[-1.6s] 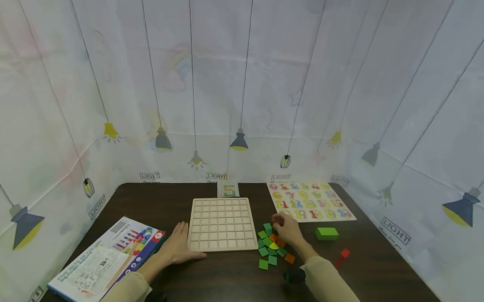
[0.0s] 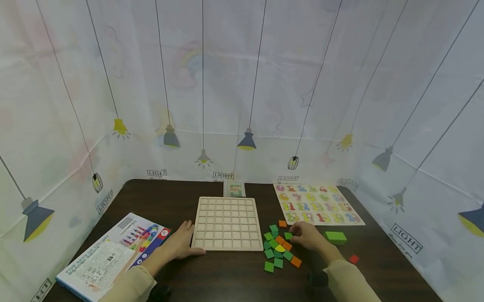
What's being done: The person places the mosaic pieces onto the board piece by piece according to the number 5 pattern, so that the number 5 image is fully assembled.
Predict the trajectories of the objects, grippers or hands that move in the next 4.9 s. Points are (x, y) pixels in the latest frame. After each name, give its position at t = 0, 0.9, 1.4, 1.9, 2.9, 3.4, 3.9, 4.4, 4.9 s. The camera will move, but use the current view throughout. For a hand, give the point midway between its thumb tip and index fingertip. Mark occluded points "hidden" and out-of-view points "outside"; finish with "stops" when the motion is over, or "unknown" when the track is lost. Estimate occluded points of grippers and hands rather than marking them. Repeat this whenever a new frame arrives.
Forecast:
light green square tile: (288, 236) (267, 215) (255, 211) (246, 206) stops
right hand: (297, 234) (276, 214) (264, 209) (255, 205) (252, 205) (252, 204) (261, 205) (273, 211) (280, 216)

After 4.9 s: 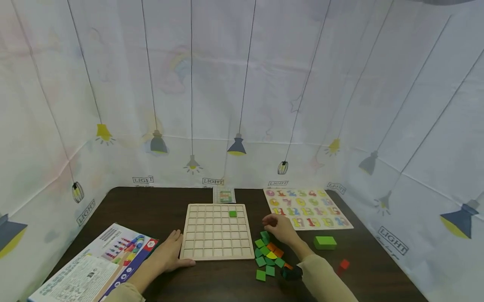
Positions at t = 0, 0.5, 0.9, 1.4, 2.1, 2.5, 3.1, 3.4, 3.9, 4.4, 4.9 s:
light green square tile: (259, 243) (259, 243) (259, 243) (259, 243) (258, 242) (258, 242) (258, 241) (257, 238) (252, 227) (240, 220) (231, 217)
right hand: (271, 222) (275, 229) (275, 229) (274, 229) (265, 235) (264, 237) (264, 237) (263, 234) (259, 222) (248, 215) (238, 211)

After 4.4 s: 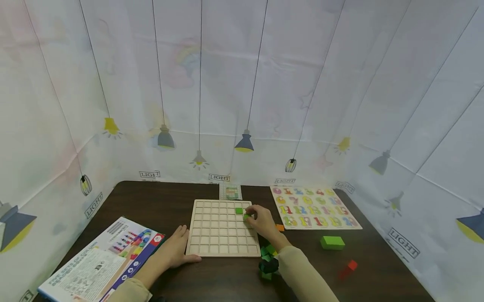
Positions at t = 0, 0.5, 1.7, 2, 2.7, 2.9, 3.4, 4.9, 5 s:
light green square tile: (247, 217) (237, 214) (236, 209) stops
right hand: (254, 212) (244, 209) (239, 205) (244, 204) (263, 217) (266, 226) (270, 251) (273, 267) (271, 265)

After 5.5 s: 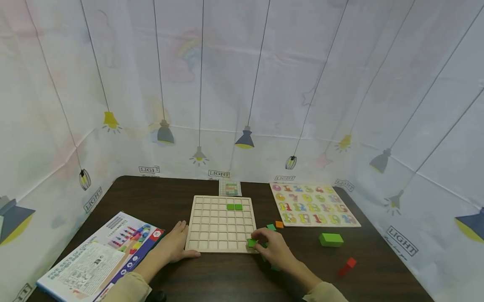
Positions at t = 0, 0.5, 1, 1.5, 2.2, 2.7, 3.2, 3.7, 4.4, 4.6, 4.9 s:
light green square tile: (252, 243) (242, 230) (236, 213) (228, 207) (223, 207) stops
right hand: (260, 238) (251, 224) (245, 209) (238, 203) (231, 203) (234, 202) (251, 205) (265, 215) (270, 236) (270, 240) (270, 241)

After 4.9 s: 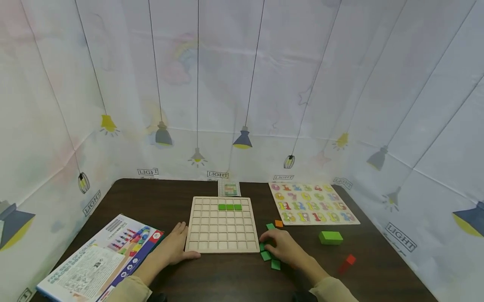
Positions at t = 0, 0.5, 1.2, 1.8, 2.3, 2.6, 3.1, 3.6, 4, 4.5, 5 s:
dark green rounded tile: (262, 247) (262, 243) (254, 230) (236, 215) (226, 210) (218, 209) (214, 207) stops
right hand: (269, 241) (270, 238) (263, 223) (246, 209) (235, 205) (228, 203) (224, 202) (224, 202) (229, 202) (243, 205) (264, 210)

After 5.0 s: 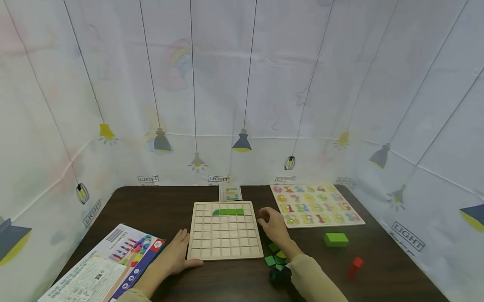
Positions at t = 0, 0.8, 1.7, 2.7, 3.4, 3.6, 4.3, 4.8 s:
orange square tile: (282, 227) (282, 227) (280, 226) (255, 221) (233, 219) (227, 218) (216, 217) (215, 218)
right hand: (266, 213) (290, 221) (287, 222) (263, 216) (241, 212) (235, 212) (225, 212) (225, 212)

